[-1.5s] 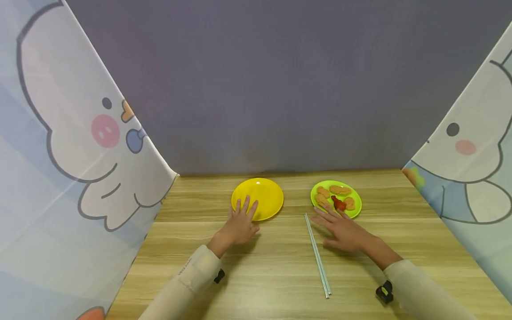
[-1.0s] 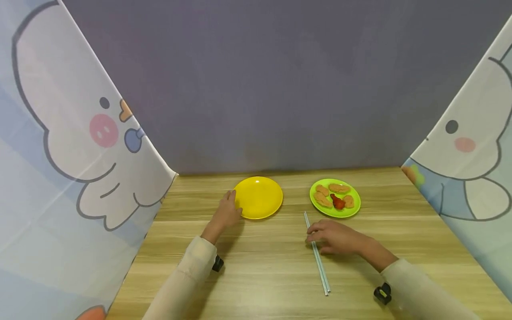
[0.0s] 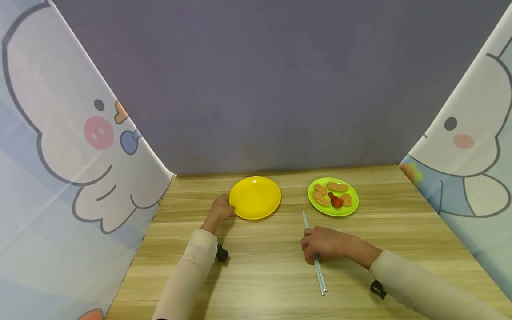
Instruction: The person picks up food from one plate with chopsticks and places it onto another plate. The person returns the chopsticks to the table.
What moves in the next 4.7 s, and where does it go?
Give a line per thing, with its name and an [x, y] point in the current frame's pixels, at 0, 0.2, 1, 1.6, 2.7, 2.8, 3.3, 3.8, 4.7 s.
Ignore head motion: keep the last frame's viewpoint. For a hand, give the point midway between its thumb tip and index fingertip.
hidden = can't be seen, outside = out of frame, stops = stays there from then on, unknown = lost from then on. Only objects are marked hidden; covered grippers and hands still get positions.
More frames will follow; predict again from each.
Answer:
pair of pale blue chopsticks: [314, 254] [314, 254] [315, 253] [308, 251] [316, 213] [316, 214] [318, 211] [329, 192] [341, 184]
right hand: [318, 269] [319, 268] [317, 267] [306, 258] [315, 216] [315, 217] [316, 214] [321, 190] [338, 174]

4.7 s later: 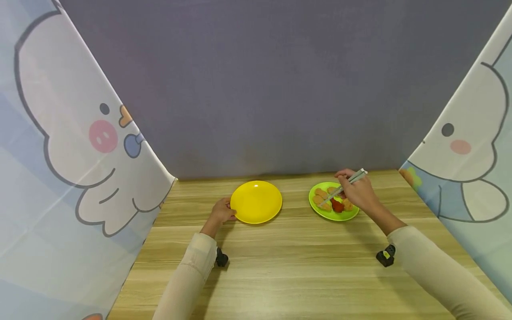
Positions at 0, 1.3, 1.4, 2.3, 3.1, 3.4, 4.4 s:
pair of pale blue chopsticks: [342, 188] [351, 190] [351, 190] [344, 186] [320, 187] [311, 188] [296, 193]
tan toy chicken wing: [322, 204] [322, 202] [323, 202] [310, 192] [289, 194] [279, 194] [269, 202]
right hand: [339, 177] [355, 180] [357, 180] [349, 176] [325, 179] [315, 180] [299, 184]

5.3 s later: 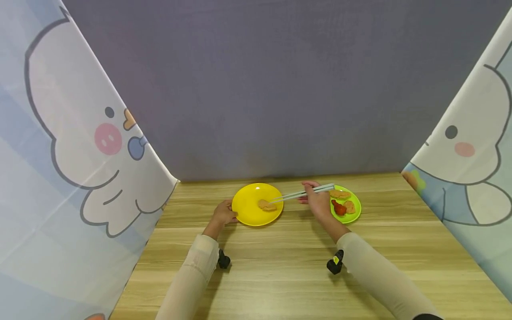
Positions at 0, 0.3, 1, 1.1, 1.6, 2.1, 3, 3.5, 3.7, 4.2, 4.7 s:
pair of pale blue chopsticks: [302, 194] [310, 192] [329, 188] [332, 188] [341, 189] [351, 190] [348, 193] [349, 191] [350, 192] [350, 190] [345, 189]
right hand: [305, 185] [312, 183] [333, 179] [336, 179] [346, 179] [355, 181] [352, 184] [353, 183] [355, 183] [354, 181] [350, 179]

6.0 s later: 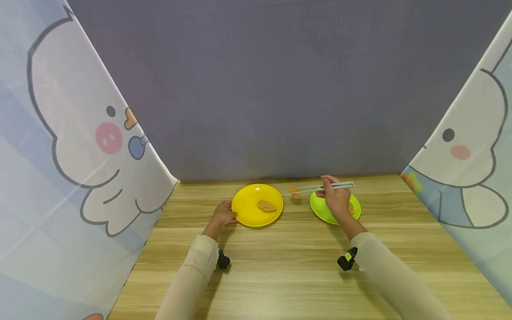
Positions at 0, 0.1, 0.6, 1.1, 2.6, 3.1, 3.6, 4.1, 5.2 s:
pair of pale blue chopsticks: [321, 188] [319, 189] [306, 189] [296, 193] [319, 190] [337, 188] [350, 186] [362, 186] [366, 192]
small tan toy nugget: [294, 190] [292, 191] [279, 192] [273, 197] stops
right hand: [325, 179] [323, 179] [308, 179] [298, 184] [322, 181] [340, 178] [356, 177] [367, 178] [370, 182]

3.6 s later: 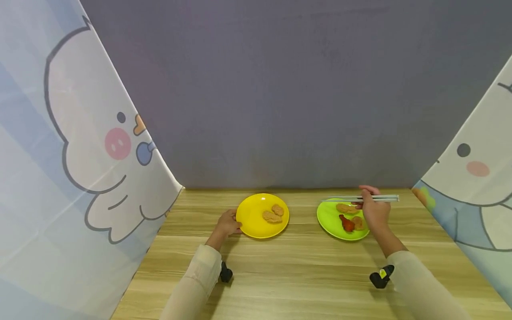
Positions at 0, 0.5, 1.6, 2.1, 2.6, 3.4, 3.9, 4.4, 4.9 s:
pair of pale blue chopsticks: [360, 199] [372, 199] [377, 205] [377, 206] [377, 205] [378, 202] [372, 200] [362, 197] [349, 196]
oblong tan toy chicken piece: [346, 209] [346, 209] [346, 209] [348, 210] [348, 209] [346, 204] [339, 201] [328, 199] [316, 197]
right hand: [365, 189] [378, 191] [381, 196] [382, 197] [382, 197] [384, 194] [378, 192] [367, 189] [354, 187]

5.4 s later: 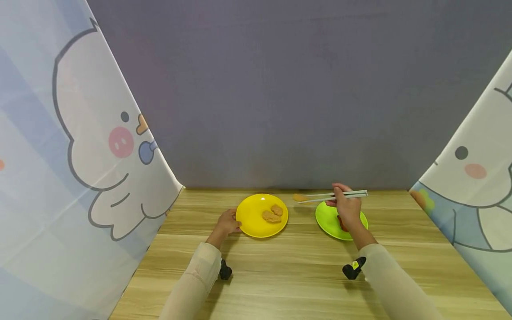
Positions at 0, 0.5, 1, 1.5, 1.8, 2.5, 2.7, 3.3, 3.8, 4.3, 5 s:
pair of pale blue chopsticks: [331, 196] [318, 197] [303, 198] [289, 200] [284, 203] [280, 204] [282, 204] [292, 203] [308, 204] [325, 204] [349, 206]
oblong tan toy chicken piece: [302, 197] [289, 199] [275, 201] [265, 203] [262, 205] stops
right hand: [337, 187] [322, 188] [307, 189] [291, 192] [285, 194] [280, 197] [284, 196] [294, 196] [311, 195] [329, 195] [353, 197]

